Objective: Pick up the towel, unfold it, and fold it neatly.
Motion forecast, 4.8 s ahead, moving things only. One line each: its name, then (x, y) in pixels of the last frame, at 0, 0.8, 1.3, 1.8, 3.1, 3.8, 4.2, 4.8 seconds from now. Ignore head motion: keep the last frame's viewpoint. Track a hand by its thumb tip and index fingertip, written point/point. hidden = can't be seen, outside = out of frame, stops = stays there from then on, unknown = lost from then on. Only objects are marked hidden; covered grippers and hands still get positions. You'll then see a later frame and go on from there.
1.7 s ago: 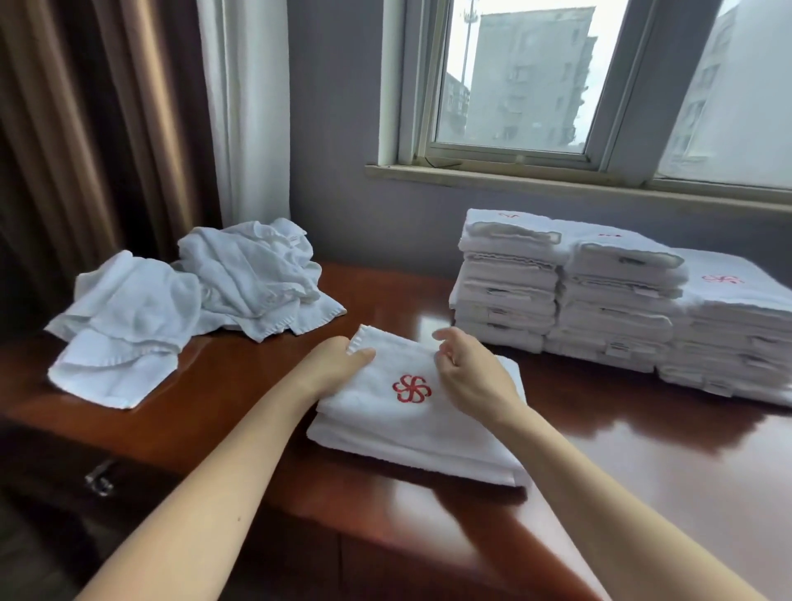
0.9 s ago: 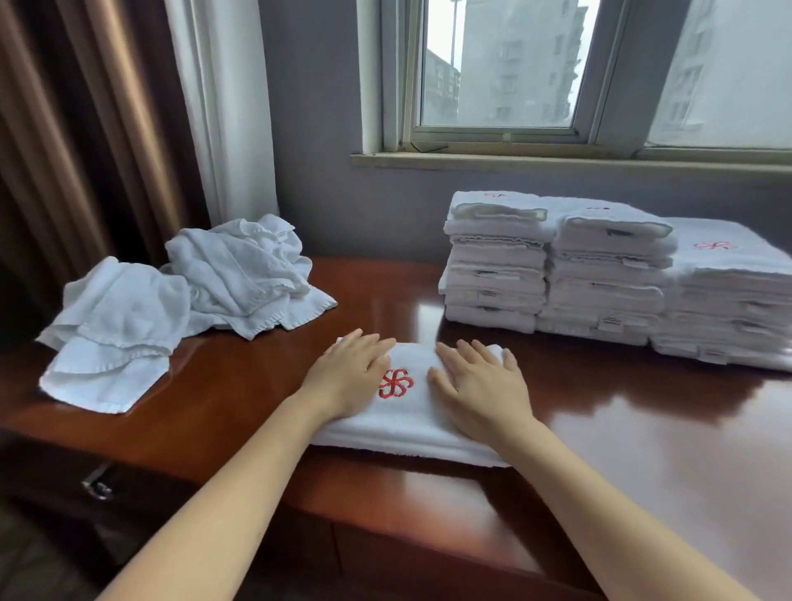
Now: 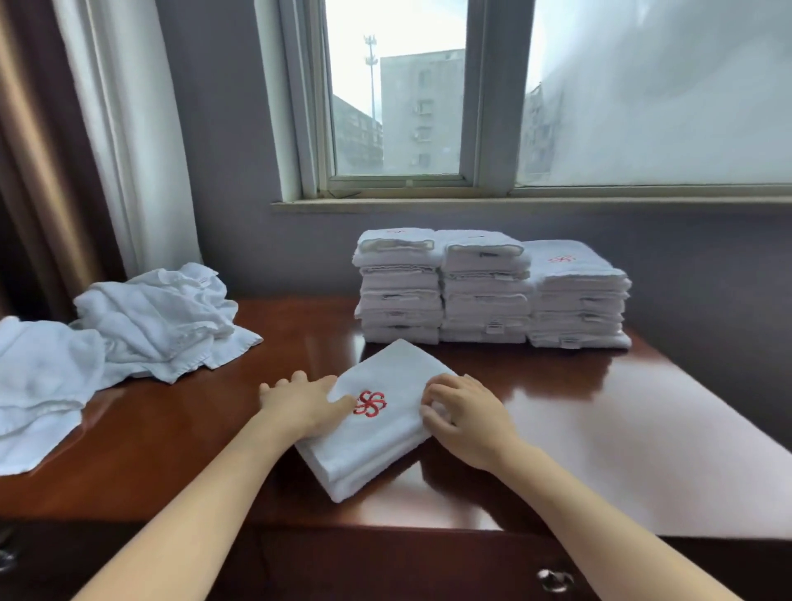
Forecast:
white towel with red flower logo: (375, 415) (452, 425) (457, 430) (458, 433) (597, 203) (571, 250) stops
left hand: (354, 394)/(338, 382) (390, 434)/(403, 385) (396, 440)/(409, 389) (395, 444)/(410, 385) (534, 223)/(548, 169) (528, 258)/(539, 240) (535, 235)/(536, 227) (316, 296)/(316, 274)
right hand: (424, 408)/(425, 411) (501, 425)/(491, 378) (506, 436)/(492, 382) (514, 452)/(494, 392) (655, 226)/(639, 176) (610, 260)/(585, 251) (587, 231)/(576, 220) (356, 277)/(335, 251)

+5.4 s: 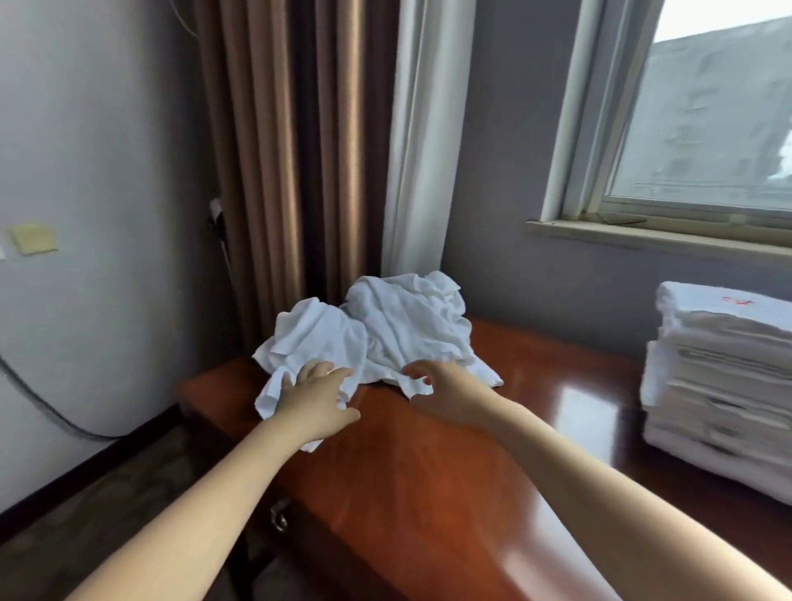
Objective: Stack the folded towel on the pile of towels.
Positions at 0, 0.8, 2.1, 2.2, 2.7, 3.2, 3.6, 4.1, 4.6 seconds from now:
white towel with blue flower logo: (309, 353) (355, 389) outside outside outside outside outside outside outside
left hand: (358, 410)/(349, 367) (414, 410)/(419, 401) outside outside (657, 583)/(642, 530) (734, 576)/(724, 534) outside outside outside
right hand: (412, 399)/(401, 369) (434, 382)/(413, 365) outside outside outside/(714, 567) outside outside outside outside

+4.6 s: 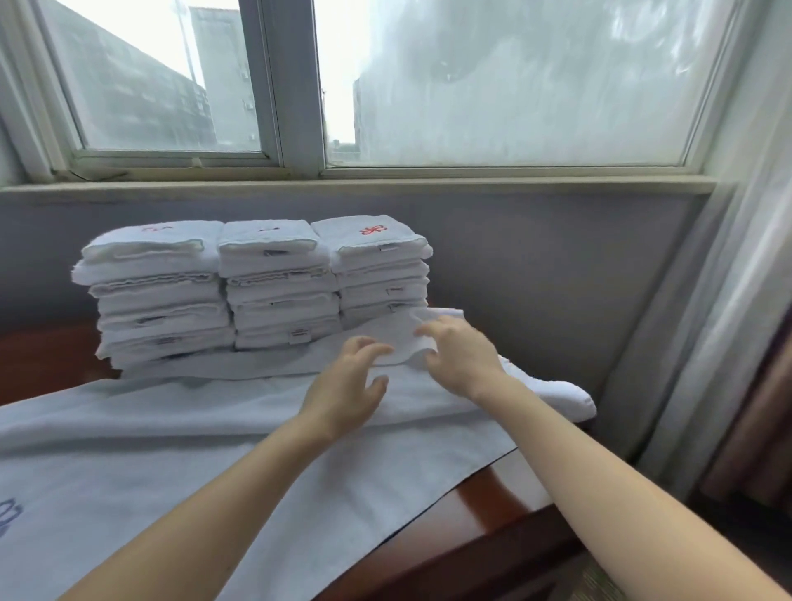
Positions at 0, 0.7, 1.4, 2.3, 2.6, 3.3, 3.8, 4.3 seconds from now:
white towel with blue flower logo: (272, 452) (238, 507) (281, 479) (307, 478) (310, 498) (302, 512) (281, 508) (301, 497)
left hand: (384, 376)/(390, 348) (391, 554)/(390, 419) (392, 393)/(377, 378) (384, 340)/(375, 336) (425, 390)/(419, 386) (357, 419)/(357, 391) (348, 397)/(355, 382) (23, 508)/(37, 496)
right hand: (430, 346)/(413, 327) (398, 432)/(403, 406) (443, 375)/(446, 344) (494, 299)/(482, 300) (525, 340)/(510, 338) (380, 423)/(380, 393) (384, 397)/(383, 373) (98, 497)/(91, 463)

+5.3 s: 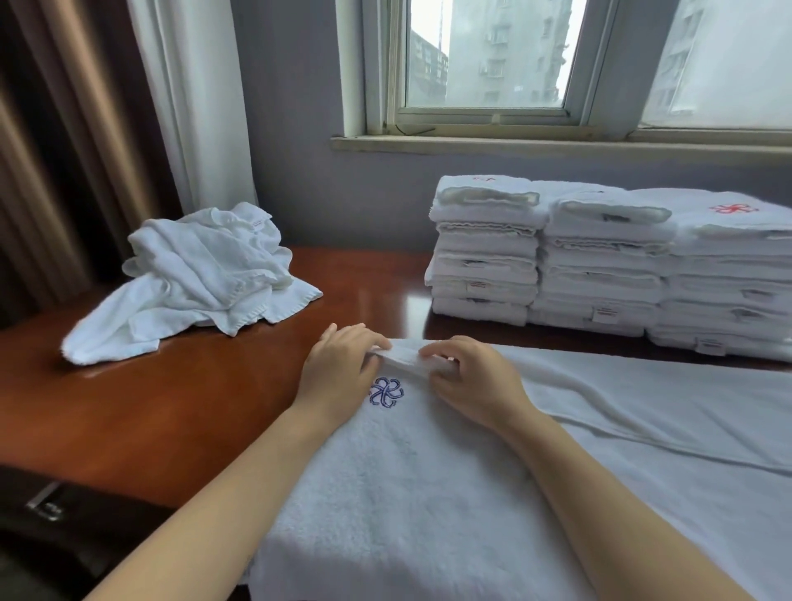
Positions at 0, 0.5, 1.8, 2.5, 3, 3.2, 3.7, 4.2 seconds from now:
white towel with blue flower logo: (594, 471) (614, 490) (554, 448) (543, 434) (562, 473) (598, 471) (540, 400) (494, 380)
left hand: (371, 351)/(387, 345) (360, 327)/(362, 330) (362, 359)/(357, 326) (304, 397)/(302, 360) (220, 537)/(244, 515) (230, 451)/(233, 468) (279, 305)/(271, 317) (346, 341)/(346, 322)
right hand: (438, 372)/(420, 353) (439, 343)/(428, 347) (377, 364)/(384, 337) (372, 410)/(378, 373) outside/(317, 496) (379, 501)/(363, 480) (410, 307)/(407, 321) (397, 326)/(386, 329)

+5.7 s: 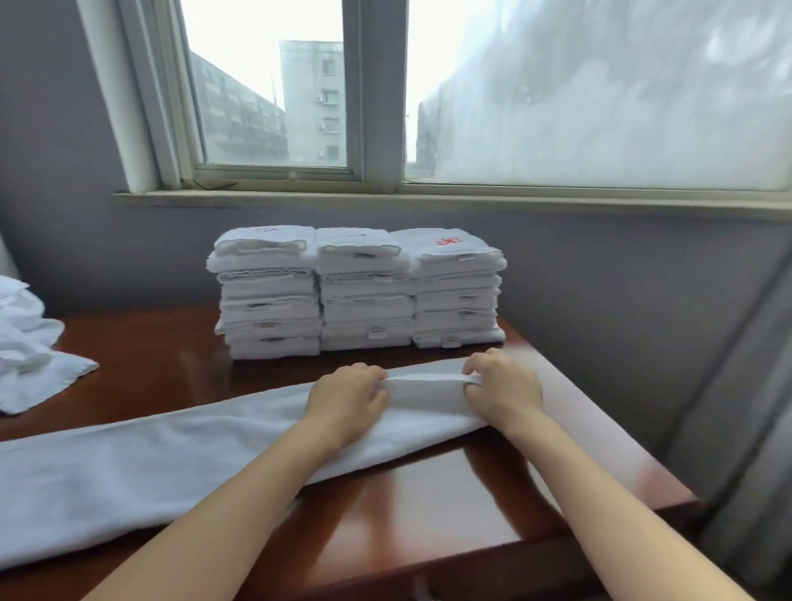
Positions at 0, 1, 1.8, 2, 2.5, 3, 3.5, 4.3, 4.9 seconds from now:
white towel with blue flower logo: (235, 452) (289, 445) (268, 447) (264, 447) (206, 460) (149, 471) (138, 474) (252, 443) (291, 436)
left hand: (386, 386)/(387, 374) (419, 378)/(428, 374) (442, 422)/(418, 373) (442, 419)/(419, 373) (272, 284)/(328, 309) (225, 384)/(226, 405) (241, 400)/(253, 352) (356, 402)/(346, 374) (193, 428)/(182, 400)
right hand: (473, 380)/(464, 370) (480, 363)/(469, 351) (444, 380)/(482, 377) (462, 385)/(489, 375) (311, 304)/(330, 245) (279, 362)/(264, 341) (281, 409)/(292, 383) (380, 388)/(378, 367) (200, 434)/(199, 402)

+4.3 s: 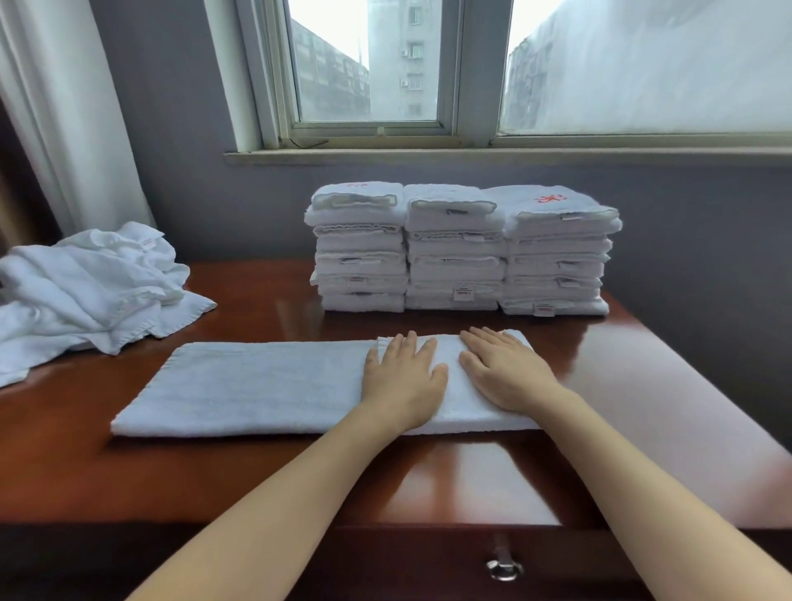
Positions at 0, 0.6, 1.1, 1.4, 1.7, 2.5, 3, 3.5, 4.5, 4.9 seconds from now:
white towel with blue flower logo: (340, 387) (375, 385) (364, 386) (359, 384) (365, 383) (450, 371) (459, 379) (458, 377) (412, 403) (412, 405)
left hand: (439, 361)/(429, 333) (291, 367)/(282, 341) (191, 369)/(164, 358) (185, 368)/(172, 368) (198, 329)/(180, 305) (431, 305)/(430, 292) (500, 389)/(454, 327) (498, 422)/(462, 334) (359, 384)/(341, 352) (344, 405)/(354, 388)
right hand: (464, 350)/(461, 329) (298, 372)/(296, 344) (211, 382)/(228, 350) (211, 381)/(226, 352) (220, 336)/(223, 323) (508, 317)/(504, 302) (528, 344)/(534, 294) (494, 341)/(484, 324) (456, 404)/(466, 347) (459, 408)/(448, 349)

